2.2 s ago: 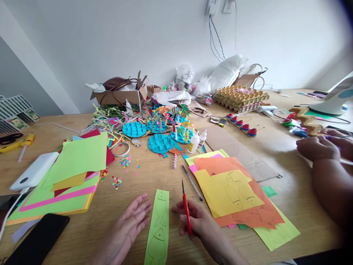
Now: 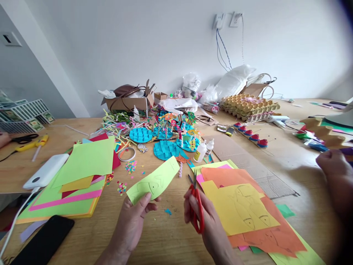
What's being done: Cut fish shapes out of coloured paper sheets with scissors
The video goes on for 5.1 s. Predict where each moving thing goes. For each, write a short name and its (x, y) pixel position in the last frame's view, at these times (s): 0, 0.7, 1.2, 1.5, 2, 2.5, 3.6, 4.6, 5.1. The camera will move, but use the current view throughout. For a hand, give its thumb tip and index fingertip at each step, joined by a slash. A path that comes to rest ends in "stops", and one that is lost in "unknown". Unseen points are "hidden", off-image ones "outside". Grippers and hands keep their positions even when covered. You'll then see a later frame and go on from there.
red-handled scissors: (196, 200) (176, 221) (175, 218) stops
green paper strip with fish drawings: (154, 183) (151, 181) (154, 182) (154, 182) (156, 181) (156, 183) (159, 183) (160, 185) (162, 186)
left hand: (154, 194)/(153, 187) (153, 189)/(152, 177) (154, 191)/(152, 181) (154, 190)/(153, 179) (154, 190)/(154, 182) (156, 192)/(156, 184) (155, 193)/(151, 177) (156, 196)/(155, 186) (151, 200)/(154, 190)
right hand: (187, 195)/(184, 202) (167, 216)/(169, 232) (165, 210)/(165, 230) (168, 209)/(164, 230) (166, 211)/(163, 228) (168, 209)/(164, 228) (169, 212)/(163, 230) (170, 211)/(167, 232) (168, 210)/(164, 230)

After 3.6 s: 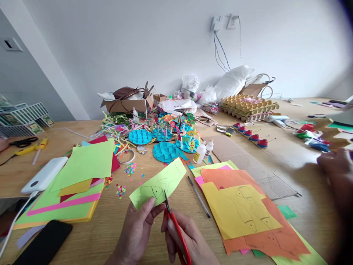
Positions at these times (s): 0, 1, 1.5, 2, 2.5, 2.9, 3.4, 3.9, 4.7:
red-handled scissors: (174, 222) (174, 221) (173, 221) (168, 227) (174, 228) stops
green paper strip with fish drawings: (158, 186) (159, 188) (161, 189) (159, 193) (153, 195) (161, 198) (163, 203) stops
left hand: (154, 197)/(150, 179) (154, 200)/(154, 189) (150, 204)/(152, 193) (153, 195)/(150, 189) (156, 196)/(153, 194) (158, 198)/(154, 197) (158, 201)/(157, 198) (160, 202)/(159, 199) (162, 206)/(162, 202)
right hand: (168, 216)/(162, 235) (168, 215)/(166, 237) (167, 214)/(163, 234) (160, 219)/(162, 239) (166, 222)/(166, 245) stops

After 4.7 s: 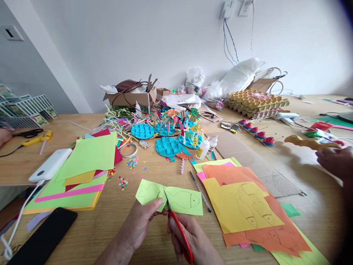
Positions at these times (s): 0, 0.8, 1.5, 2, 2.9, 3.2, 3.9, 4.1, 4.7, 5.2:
red-handled scissors: (176, 222) (175, 220) (174, 220) (172, 220) (192, 225) (198, 209) (190, 200) (186, 201) stops
green paper strip with fish drawings: (165, 197) (160, 198) (155, 199) (152, 200) (148, 202) (160, 195) (175, 201) stops
green paper piece with one fish drawing: hidden hidden hidden hidden (176, 200) (176, 200) (176, 200) (176, 200) (173, 209) (172, 209)
left hand: (164, 198)/(164, 195) (163, 202)/(166, 200) (162, 204)/(163, 200) (163, 205)/(165, 199) (160, 205)/(159, 206) (164, 207)/(165, 199) (172, 205)/(174, 190) (173, 203)/(174, 191) (172, 198)/(172, 192) (172, 197)/(175, 193)
right hand: (169, 214)/(168, 235) (167, 211)/(168, 232) (166, 211)/(166, 232) (166, 211)/(164, 231) (182, 214)/(185, 236) (191, 215)/(197, 218) (192, 210)/(188, 201) (192, 212)/(186, 198) (191, 209)/(185, 195) (190, 208)/(185, 196)

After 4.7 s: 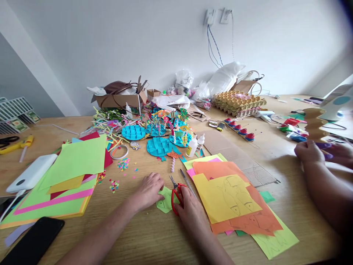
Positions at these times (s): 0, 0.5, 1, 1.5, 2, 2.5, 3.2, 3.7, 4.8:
red-handled scissors: (176, 194) (177, 195) (180, 194) (204, 193) (258, 196) (254, 194) (252, 192) (252, 193) (266, 209)
green paper strip with fish drawings: (165, 197) (165, 198) (162, 190) (159, 174) stops
green paper piece with one fish drawing: (163, 206) (163, 205) (153, 200) (156, 181) (146, 183) stops
left hand: (163, 196)/(163, 190) (163, 195)/(166, 191) (158, 188)/(166, 178) (162, 178)/(165, 164) (197, 193)/(196, 181) (199, 191)/(194, 177) (196, 185)/(198, 173) (202, 181)/(201, 174) (205, 186)/(202, 176)
right hand: (181, 205)/(176, 192) (181, 204)/(176, 193) (180, 196)/(177, 190) (202, 194)/(199, 190) (256, 199)/(257, 194) (253, 197)/(253, 194) (250, 197)/(250, 196) (249, 195)/(249, 193) (249, 203)/(251, 205)

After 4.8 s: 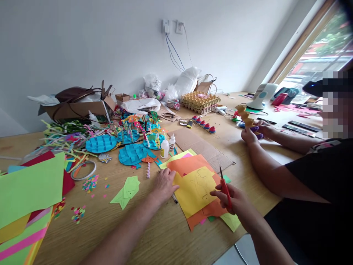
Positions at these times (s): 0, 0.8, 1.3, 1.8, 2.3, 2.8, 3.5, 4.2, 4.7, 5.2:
red-handled scissors: (226, 191) (223, 204) (238, 193) (222, 196) (161, 208) (158, 237) (151, 240) (146, 242) (145, 243) (143, 242)
yellow paper sheet with fish drawings: (195, 190) (196, 190) (200, 200) hidden (87, 225) (78, 209) (80, 214) (71, 218) (66, 230) (69, 232)
left hand: (180, 184)/(176, 175) (178, 186)/(178, 176) (167, 177)/(168, 169) (143, 243)/(152, 211) (101, 222)/(108, 199) (82, 213)/(92, 193) (89, 216)/(98, 193) (84, 221)/(96, 197) (95, 229)/(103, 200) (99, 230)/(110, 203)
right hand: (213, 189)/(215, 190) (209, 200)/(212, 204) (218, 189)/(225, 188) (190, 195)/(195, 190) (145, 215)/(152, 213) (150, 239)/(161, 256) (140, 239)/(150, 253) (134, 240)/(149, 256) (132, 244)/(137, 263) (128, 244)/(138, 263)

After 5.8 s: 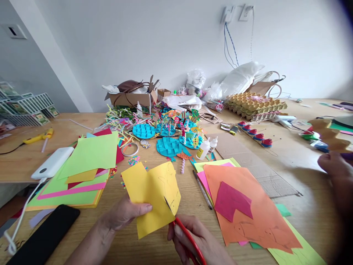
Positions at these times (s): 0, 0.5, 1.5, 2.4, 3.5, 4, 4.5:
yellow paper sheet with fish drawings: (152, 197) (150, 199) (155, 199) (156, 209) (160, 214) (163, 219) (167, 224)
left hand: (152, 208)/(161, 195) (153, 209)/(162, 194) (156, 210)/(167, 201) (161, 219)/(169, 209) (164, 228)/(174, 217) (168, 235)/(178, 221) (172, 246)/(183, 226)
right hand: (174, 221)/(170, 241) (171, 221)/(168, 240) (171, 218)/(167, 238) (170, 214)/(165, 237) (168, 218)/(164, 238) (169, 219)/(162, 231) (174, 220)/(170, 235)

